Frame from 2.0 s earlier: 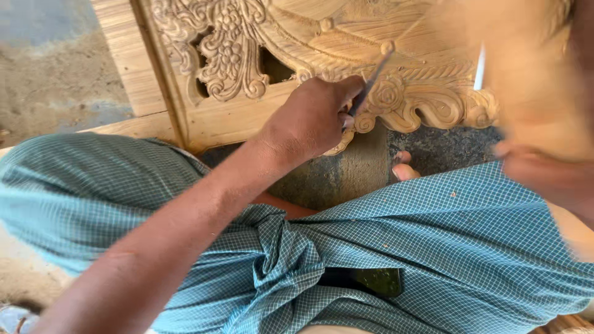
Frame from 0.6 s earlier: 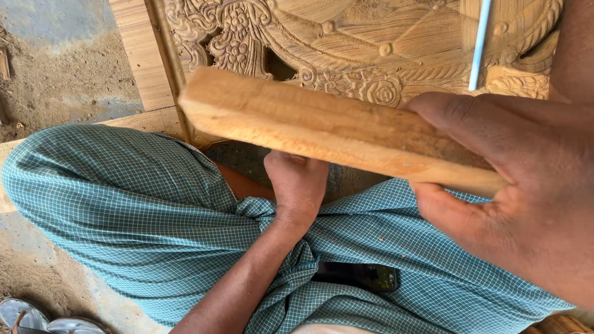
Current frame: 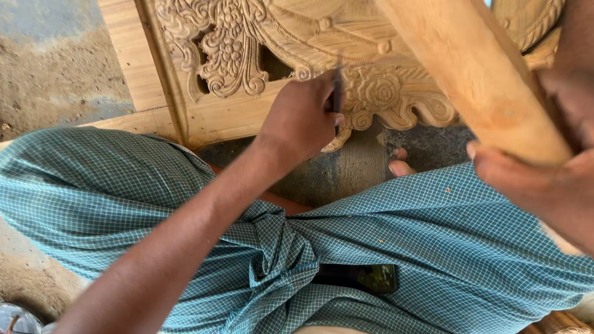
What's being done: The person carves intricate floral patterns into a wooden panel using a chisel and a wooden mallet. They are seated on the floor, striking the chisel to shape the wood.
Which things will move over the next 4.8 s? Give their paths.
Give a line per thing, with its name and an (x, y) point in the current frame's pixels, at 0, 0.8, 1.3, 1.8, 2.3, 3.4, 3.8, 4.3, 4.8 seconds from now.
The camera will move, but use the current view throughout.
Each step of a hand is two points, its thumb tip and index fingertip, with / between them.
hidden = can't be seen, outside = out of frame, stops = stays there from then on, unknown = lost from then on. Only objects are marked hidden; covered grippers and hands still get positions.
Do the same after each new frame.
metal chisel: (337, 93) (367, 75) (342, 75) (350, 72) (352, 74) (287, 106) (293, 109) (301, 114) (371, 71)
wooden block mallet: (483, 83) (530, 199) (505, 195) (563, 158) (555, 65) (317, 70) (320, 154) (308, 162) (523, 122)
left hand: (338, 116)/(334, 103) (344, 92)/(357, 78) (331, 98)/(334, 84) (340, 103)/(343, 93) (341, 105)/(347, 92) (308, 118)/(300, 116) (317, 137)/(301, 134) (318, 122)/(312, 120) (346, 86)/(365, 68)
right hand: (463, 157)/(475, 115) (497, 236)/(505, 218) (483, 227)/(487, 214) (487, 223)/(495, 203) (482, 141)/(495, 109) (400, 129)/(390, 63) (400, 166)/(368, 110) (398, 152)/(377, 113) (482, 202)/(500, 166)

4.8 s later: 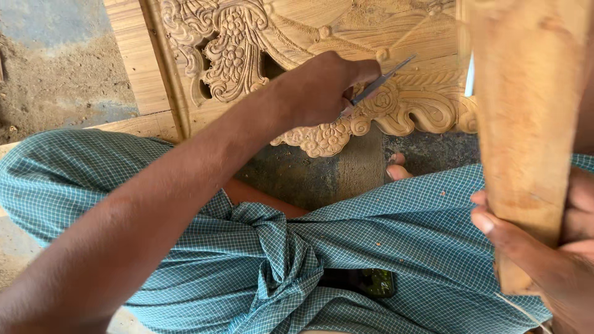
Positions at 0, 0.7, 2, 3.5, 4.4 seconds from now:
metal chisel: (373, 86) (370, 89) (286, 99) (291, 113) (298, 96)
wooden block mallet: (524, 139) (493, 128) (337, 53) (361, 83) (467, 104)
left hand: (349, 100)/(368, 83) (348, 106)/(362, 100) (304, 114)/(293, 103) (313, 111)/(305, 97) (319, 109)/(308, 98)
right hand: (485, 218)/(502, 182) (496, 170)/(499, 160) (393, 107)/(399, 33) (419, 134)/(417, 87) (453, 186)/(466, 131)

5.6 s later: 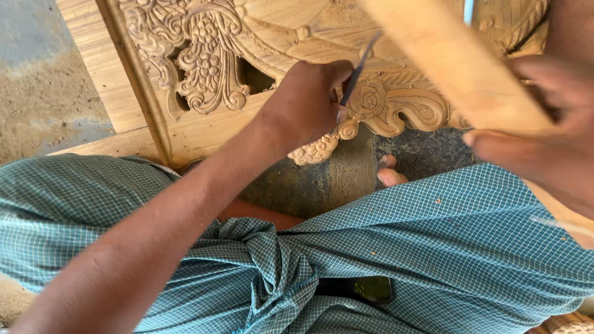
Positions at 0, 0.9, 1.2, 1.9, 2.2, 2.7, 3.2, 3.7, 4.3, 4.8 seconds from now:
metal chisel: (354, 79) (409, 81) (333, 96) (299, 101) (289, 94) (288, 91) (288, 124) (294, 157) (194, 92) hidden
wooden block mallet: (473, 79) (521, 215) (502, 175) (478, 179) (434, 141) (339, 11) (281, 88) (327, 190) (566, 74) (429, 50)
left hand: (340, 106)/(347, 90) (370, 105)/(406, 84) (332, 89)/(335, 85) (314, 118)/(303, 104) (311, 113)/(296, 98) (309, 111)/(295, 90) (309, 126)/(295, 124) (306, 146)/(300, 147) (198, 90)/(201, 87) (350, 209)/(351, 187)
right hand: (470, 138)/(486, 88) (483, 234)/(490, 222) (459, 223)/(474, 206) (442, 225)/(453, 205) (426, 218)/(434, 168) (379, 74)/(376, 3) (365, 135)/(343, 58) (414, 182)/(373, 134) (462, 91)/(483, 76) (461, 83)/(478, 55)

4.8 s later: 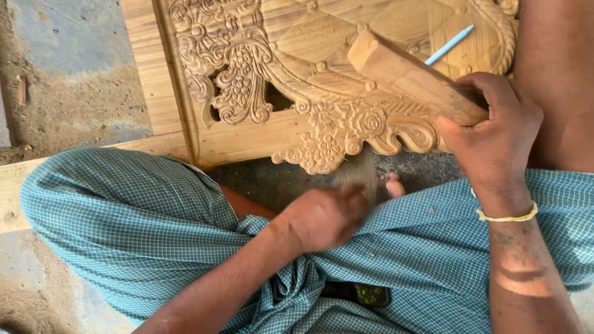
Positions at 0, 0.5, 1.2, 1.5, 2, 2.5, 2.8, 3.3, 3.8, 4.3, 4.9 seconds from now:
metal chisel: hidden hidden (311, 123) (301, 144) (302, 138) (311, 116) (316, 110) (334, 106) (349, 110) (343, 107) (348, 114)
wooden block mallet: (422, 82) (510, 72) (465, 87) (329, 119) (305, 113) (335, 83) (340, 64) (377, 66) (408, 80) (439, 106) (412, 105)
left hand: (350, 214)/(352, 195) (334, 154)/(333, 139) (322, 130)/(318, 129) (314, 129)/(311, 129) (314, 132)/(310, 130) (324, 126)/(317, 123) (329, 122)/(323, 114) (343, 122)/(338, 118) (354, 130)/(354, 122) (346, 128)/(343, 118) (349, 128)/(345, 119)
right hand: (448, 110)/(461, 88) (469, 105)/(474, 102) (416, 150)/(441, 104) (379, 142)/(365, 80) (364, 155)/(351, 80) (380, 121)/(368, 57) (377, 99)/(367, 38) (394, 97)/(392, 44) (429, 124)/(439, 83) (418, 163)/(433, 113) (449, 150)/(464, 122)

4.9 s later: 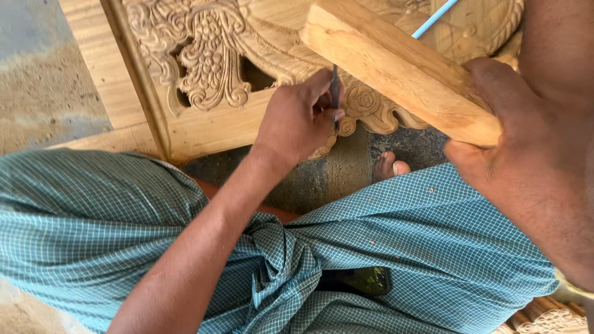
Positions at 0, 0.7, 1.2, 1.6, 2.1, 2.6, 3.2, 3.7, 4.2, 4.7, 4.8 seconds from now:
metal chisel: (335, 93) (371, 93) (381, 104) (339, 124) (289, 147) (289, 152) (289, 158) (288, 143) (287, 127) (302, 116) (303, 114)
wooden block mallet: (408, 76) (544, 121) (532, 127) (487, 151) (373, 104) (287, 100) (321, 181) (316, 169) (477, 126) (447, 128) (442, 121)
left hand: (338, 109)/(332, 99) (347, 113)/(361, 100) (359, 112)/(372, 104) (317, 115)/(312, 111) (310, 142)/(302, 137) (302, 132)/(289, 144) (308, 154)/(297, 151) (300, 144)/(292, 144) (310, 127)/(304, 124) (311, 133)/(303, 122) (310, 132)/(304, 119)
right hand: (454, 127)/(470, 92) (481, 171)/(510, 128) (471, 186)/(496, 167) (466, 198)/(483, 164) (428, 202)/(450, 113) (394, 165)/(380, 92) (405, 179)/(365, 135) (419, 171)/(385, 133) (466, 140)/(450, 132) (418, 169)/(427, 139) (425, 183)/(435, 131)

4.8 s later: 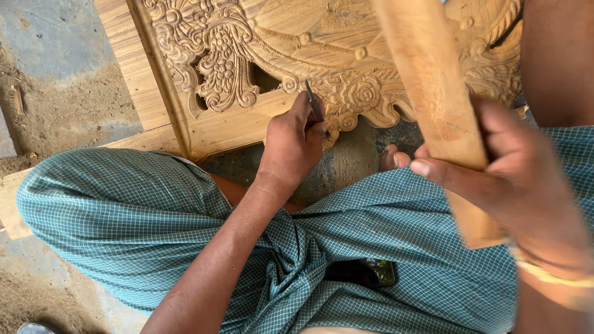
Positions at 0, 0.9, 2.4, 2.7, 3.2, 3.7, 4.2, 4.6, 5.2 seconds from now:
metal chisel: (315, 107) (325, 105) hidden (288, 155) (292, 136) (297, 114) (310, 134) (327, 96) (348, 89)
wooden block mallet: (441, 107) (513, 64) (324, 138) (334, 170) (320, 150) (408, 87) (351, 107) (498, 62) (442, 81)
left hand: (321, 124)/(315, 112) (331, 125)/(324, 114) (313, 145)/(307, 156) (313, 152)/(298, 152) (306, 150)/(306, 145) (317, 118)/(308, 113) (319, 133)/(315, 126) (329, 114)/(327, 103) (351, 113)/(343, 102)
right hand: (424, 166)/(436, 117) (455, 132)/(457, 88) (413, 166)/(395, 108) (402, 175)/(376, 131) (408, 158)/(394, 103) (436, 164)/(446, 93) (425, 145)/(409, 77) (445, 117)/(443, 54) (458, 135)/(477, 82)

